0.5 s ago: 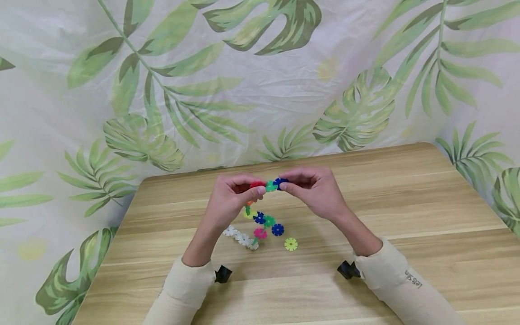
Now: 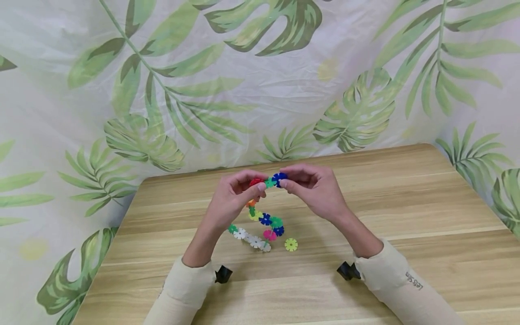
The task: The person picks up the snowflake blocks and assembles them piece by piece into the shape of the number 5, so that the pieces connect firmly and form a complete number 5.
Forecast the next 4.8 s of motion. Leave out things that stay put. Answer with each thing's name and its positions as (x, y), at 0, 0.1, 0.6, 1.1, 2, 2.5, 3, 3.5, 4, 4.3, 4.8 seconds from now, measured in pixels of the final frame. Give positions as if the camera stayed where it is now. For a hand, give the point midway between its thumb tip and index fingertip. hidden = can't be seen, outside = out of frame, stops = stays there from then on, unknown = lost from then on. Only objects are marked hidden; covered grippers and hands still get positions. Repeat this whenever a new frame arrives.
multicolored snowflake block chain: (259, 216) (259, 214) (257, 212) (243, 207) (235, 207) (235, 207) (238, 206) (246, 204) (253, 203) (256, 203) (259, 202)
dark blue snowflake block: (279, 180) (278, 179) (273, 177) (257, 171) (249, 169) (250, 169) (250, 168) (252, 166) (257, 167) (259, 168) (263, 169)
blue snowflake block: (279, 230) (279, 230) (279, 230) (279, 230) (279, 230) (278, 230) (281, 225) (287, 196) (292, 181) (289, 175) (281, 168)
left hand: (257, 184) (256, 183) (257, 182) (243, 176) (234, 174) (234, 175) (236, 173) (239, 171) (244, 172) (246, 173) (249, 172)
right hand: (272, 179) (271, 179) (270, 177) (270, 184) (267, 216) (267, 227) (271, 221) (278, 196) (282, 181) (281, 175) (273, 167)

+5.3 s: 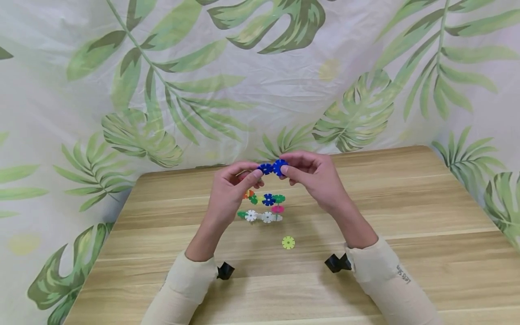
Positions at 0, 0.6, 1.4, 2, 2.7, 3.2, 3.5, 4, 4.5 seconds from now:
dark blue snowflake block: (265, 169) (265, 170) (252, 165) (248, 166) stops
blue snowflake block: (279, 168) (276, 170) (264, 164) stops
yellow snowflake block: (288, 242) (288, 242) (288, 242) (288, 242) (288, 242) (288, 243) (289, 243) (290, 231) (294, 184)
right hand: (272, 164) (268, 167) (271, 170) (279, 202) (279, 229) (277, 244) (278, 243) (279, 230) (283, 183)

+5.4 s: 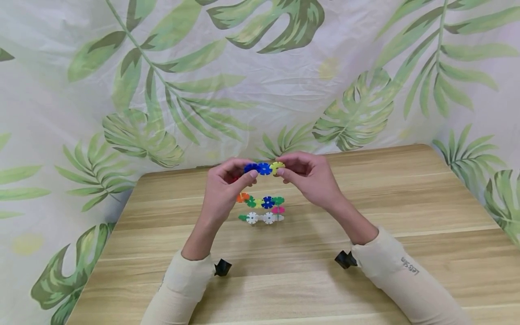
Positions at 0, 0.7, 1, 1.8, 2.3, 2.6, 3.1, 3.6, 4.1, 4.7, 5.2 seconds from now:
multicolored snowflake block chain: (259, 202) (262, 204) (265, 204) (266, 204) (266, 202) (267, 198) (273, 194) (271, 193) (266, 196) (261, 200) (262, 204)
dark blue snowflake block: (251, 169) (253, 171) (256, 172) (256, 172) (257, 168) (265, 162) (279, 154) (288, 153) (296, 161) (302, 178) (305, 189)
blue snowflake block: (264, 169) (266, 171) (270, 171) (270, 172) (270, 168) (277, 163) (290, 157) (299, 158) (306, 167) (308, 187) (308, 199)
yellow snowflake block: (277, 168) (279, 170) (280, 168) (280, 169) (281, 166) (288, 163) (302, 159) (309, 161) (314, 172) (313, 192) (310, 207)
left hand: (247, 170) (250, 173) (253, 174) (254, 174) (252, 168) (254, 170) (256, 172) (256, 173) (260, 175) (262, 180) (265, 185)
right hand: (268, 167) (268, 170) (269, 170) (269, 170) (271, 167) (278, 162) (291, 157) (299, 159) (304, 170) (304, 188) (302, 201)

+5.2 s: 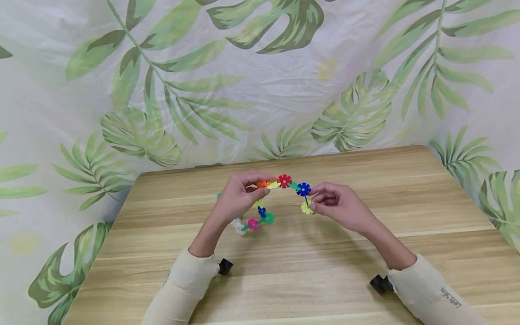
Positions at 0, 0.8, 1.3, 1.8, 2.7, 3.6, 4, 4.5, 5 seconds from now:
multicolored snowflake block chain: (261, 204) (261, 208) (264, 211) (271, 216) (279, 214) (283, 219) (283, 219) (290, 216) (292, 216)
dark blue snowflake block: (303, 189) (304, 199) (307, 208) (313, 218) (317, 234) (320, 244) (321, 244) (316, 254) (302, 259)
blue snowflake block: (306, 200) (305, 210) (306, 218) (312, 228) (313, 244) (314, 252) (315, 252) (307, 259) (292, 260)
yellow snowflake block: (308, 207) (305, 217) (305, 224) (309, 234) (309, 250) (309, 259) (310, 259) (299, 263) (283, 262)
left hand: (263, 185) (265, 190) (270, 195) (279, 203) (273, 198) (237, 207) (243, 207) (257, 193) (265, 186)
right hand: (300, 201) (299, 211) (303, 218) (294, 200) (301, 211) (305, 219) (299, 218) (303, 222) (301, 226)

